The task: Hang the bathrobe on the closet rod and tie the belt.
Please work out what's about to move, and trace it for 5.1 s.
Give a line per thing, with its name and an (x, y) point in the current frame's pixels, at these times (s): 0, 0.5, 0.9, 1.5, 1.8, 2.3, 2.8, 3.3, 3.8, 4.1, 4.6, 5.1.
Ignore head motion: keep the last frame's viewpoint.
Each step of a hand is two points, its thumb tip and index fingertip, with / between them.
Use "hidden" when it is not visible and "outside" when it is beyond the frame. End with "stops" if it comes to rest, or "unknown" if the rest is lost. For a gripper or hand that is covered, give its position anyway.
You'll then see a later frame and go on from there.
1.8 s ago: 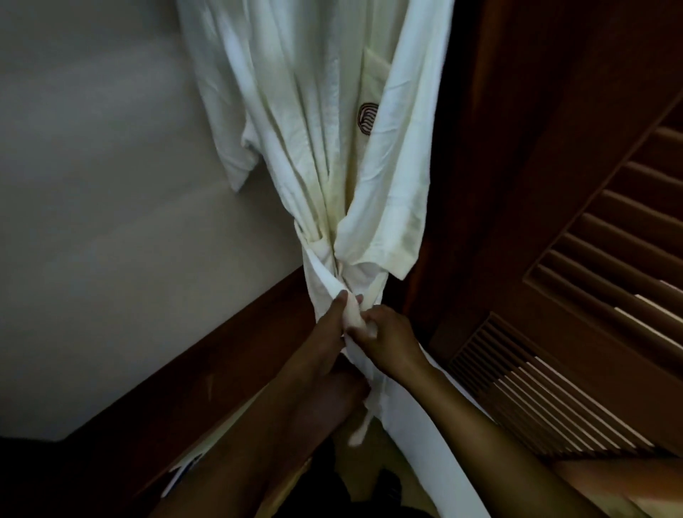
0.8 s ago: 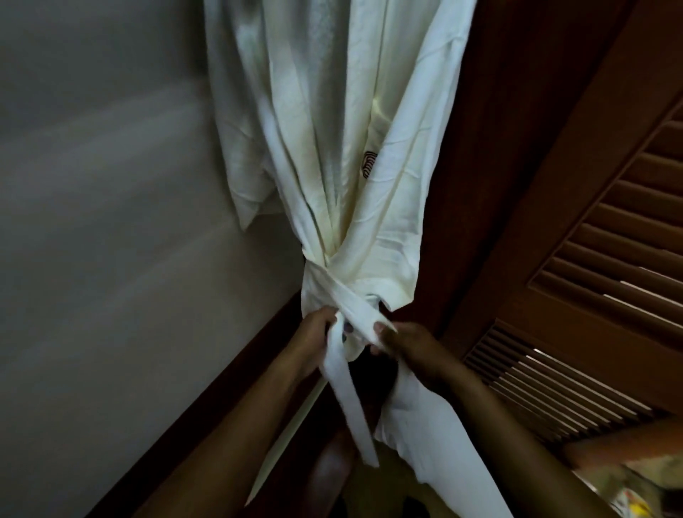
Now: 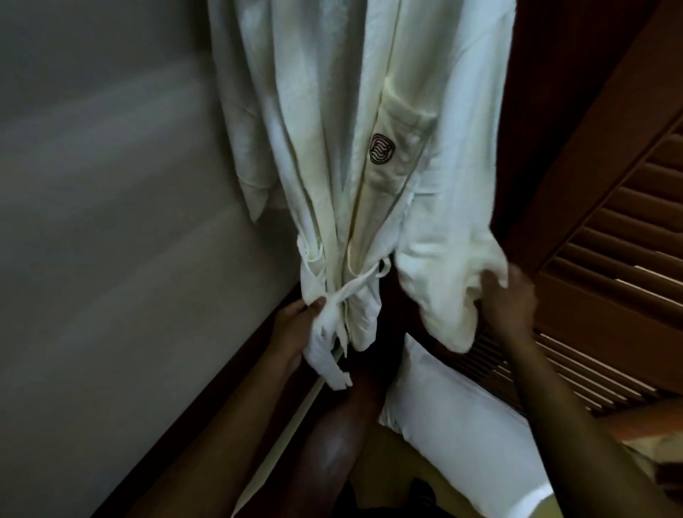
white bathrobe belt: (334, 301) (351, 299) (353, 303) (348, 305) (351, 299) (345, 305) (341, 305) (329, 286) (342, 252) (351, 252) (341, 222) (341, 222)
left hand: (325, 299)/(327, 301) (347, 289)/(350, 294) (359, 305)/(358, 306) (351, 312)/(351, 315) (351, 310)/(351, 299) (358, 324)/(355, 321) (334, 310)/(336, 309) (322, 283)/(329, 286) (309, 276)/(306, 276) (329, 293)/(329, 290) (285, 290)/(293, 279) (298, 153)/(299, 144)
right hand: (481, 273)/(484, 273) (356, 314)/(361, 318) (363, 319)/(374, 328) (357, 316)/(351, 311) (372, 295)/(378, 285) (360, 274)/(357, 266) (403, 332)/(414, 345) (336, 285)/(348, 267) (418, 166)/(421, 192) (394, 226)/(388, 227) (360, 308)/(357, 279) (379, 147)/(373, 119)

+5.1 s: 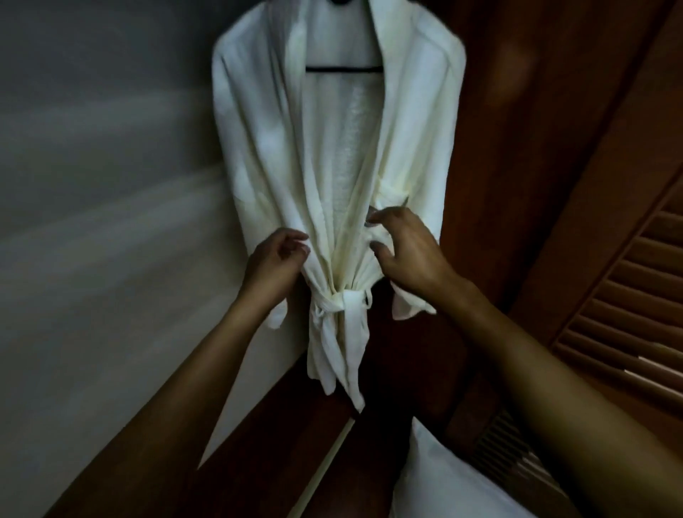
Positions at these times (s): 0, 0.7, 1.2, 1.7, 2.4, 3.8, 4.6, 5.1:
white bathrobe with pocket logo: (339, 187) (360, 165) (356, 170) (350, 165) (376, 161) (356, 176) (361, 177) (360, 184)
left hand: (306, 246)/(308, 238) outside (238, 66)/(228, 72) outside/(200, 7) (364, 61)/(353, 101) (247, 3)/(242, 16) (403, 65)/(382, 56) (374, 59)/(358, 87)
right hand: (377, 243)/(373, 219) outside outside outside/(384, 2) (453, 74)/(478, 70) (413, 19)/(399, 7) (448, 95)/(471, 60) (444, 114)/(467, 102)

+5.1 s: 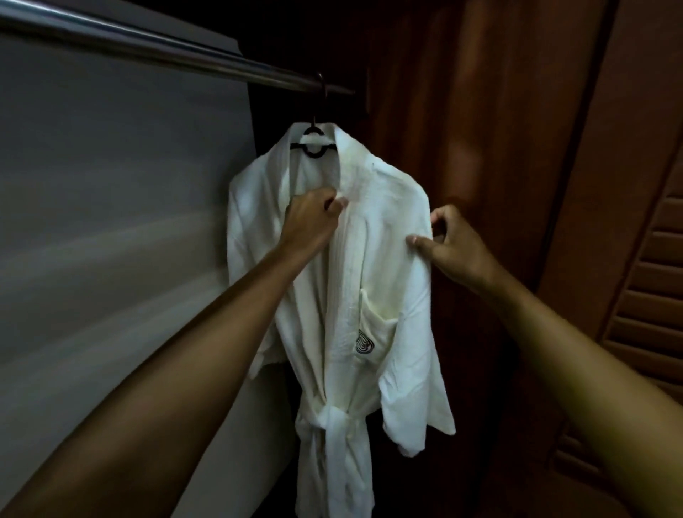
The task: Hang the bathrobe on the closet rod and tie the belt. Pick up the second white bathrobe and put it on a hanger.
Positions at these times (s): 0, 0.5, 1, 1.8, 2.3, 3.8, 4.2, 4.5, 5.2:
left hand: (341, 195)/(329, 217) (333, 285)/(334, 262) (478, 437)/(491, 431) unknown
right hand: (407, 239)/(425, 228) (417, 337)/(435, 301) outside/(633, 500) unknown

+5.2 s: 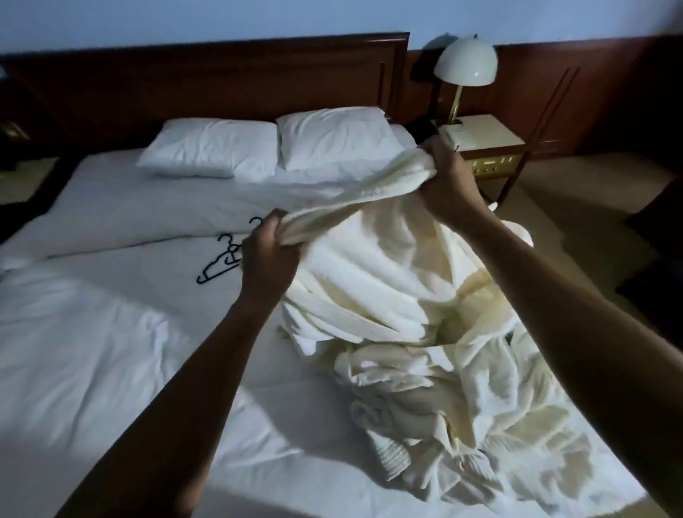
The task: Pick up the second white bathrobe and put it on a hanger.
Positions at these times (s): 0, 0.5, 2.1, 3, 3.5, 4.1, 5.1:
white bathrobe with ribbed collar: (368, 267) outside (148, 415) (188, 376) (183, 379) (181, 374) (165, 371)
beige plastic hanger: (275, 266) (275, 266) (275, 266) (275, 266) (275, 266) (262, 307) (258, 313)
crumpled white bathrobe: hidden hidden (278, 332) (388, 316) (363, 297) stops
left hand: (302, 233)/(297, 225) (4, 285)/(40, 275) (108, 398)/(107, 409) (172, 324)/(178, 324) (173, 322)/(172, 327) (159, 340)/(162, 334) (129, 318)/(139, 327)
right hand: (410, 175)/(416, 158) outside (238, 348)/(223, 330) (363, 324)/(378, 308) (253, 302)/(253, 286) (245, 347)/(250, 347) (229, 291)/(227, 286)

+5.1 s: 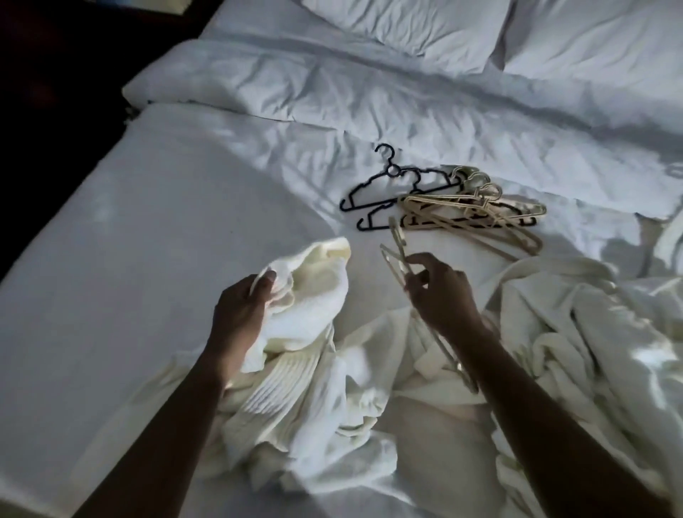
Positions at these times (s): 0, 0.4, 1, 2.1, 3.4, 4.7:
white bathrobe with ribbed collar: (299, 379) (291, 405) (275, 416) outside (203, 414) outside
beige plastic hanger: (422, 310) (394, 393) (385, 406) (212, 424) (463, 217) (241, 165)
left hand: (271, 272)/(278, 283) (259, 345)/(267, 332) (244, 364)/(260, 362) (185, 333)/(165, 369) outside unknown
right hand: (410, 276)/(406, 264) (380, 407)/(376, 380) (357, 355)/(343, 340) (250, 361)/(231, 347) unknown

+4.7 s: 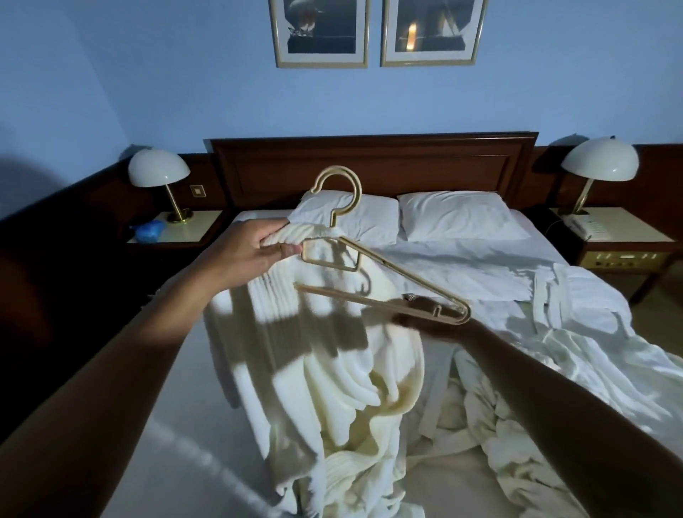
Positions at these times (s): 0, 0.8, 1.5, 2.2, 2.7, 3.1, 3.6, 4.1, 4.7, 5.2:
white bathrobe with ribbed collar: (326, 374) (350, 329) (377, 203) (381, 195) (358, 258) (388, 266) (379, 348) (321, 397) (340, 402) (309, 427)
beige plastic hanger: (347, 272) (343, 191) outside outside (376, 83) (406, 115) (334, 287) (255, 361) (295, 410) (255, 413)
left hand: (302, 246)/(301, 240) (314, 181)/(303, 186) (247, 191)/(230, 178) outside (273, 247)/(257, 234) (334, 286)/(317, 244) (350, 283)/(324, 276) (258, 361)/(243, 359) (299, 414)/(288, 409) (253, 407)/(246, 411)
right hand: (391, 319)/(394, 320) (399, 207)/(412, 197) outside (519, 17)/(513, 6) (454, 94)/(453, 95) (469, 124)/(486, 132) (382, 262)/(391, 264) (427, 409)/(430, 398) (365, 419)/(362, 417) (341, 433)/(341, 415)

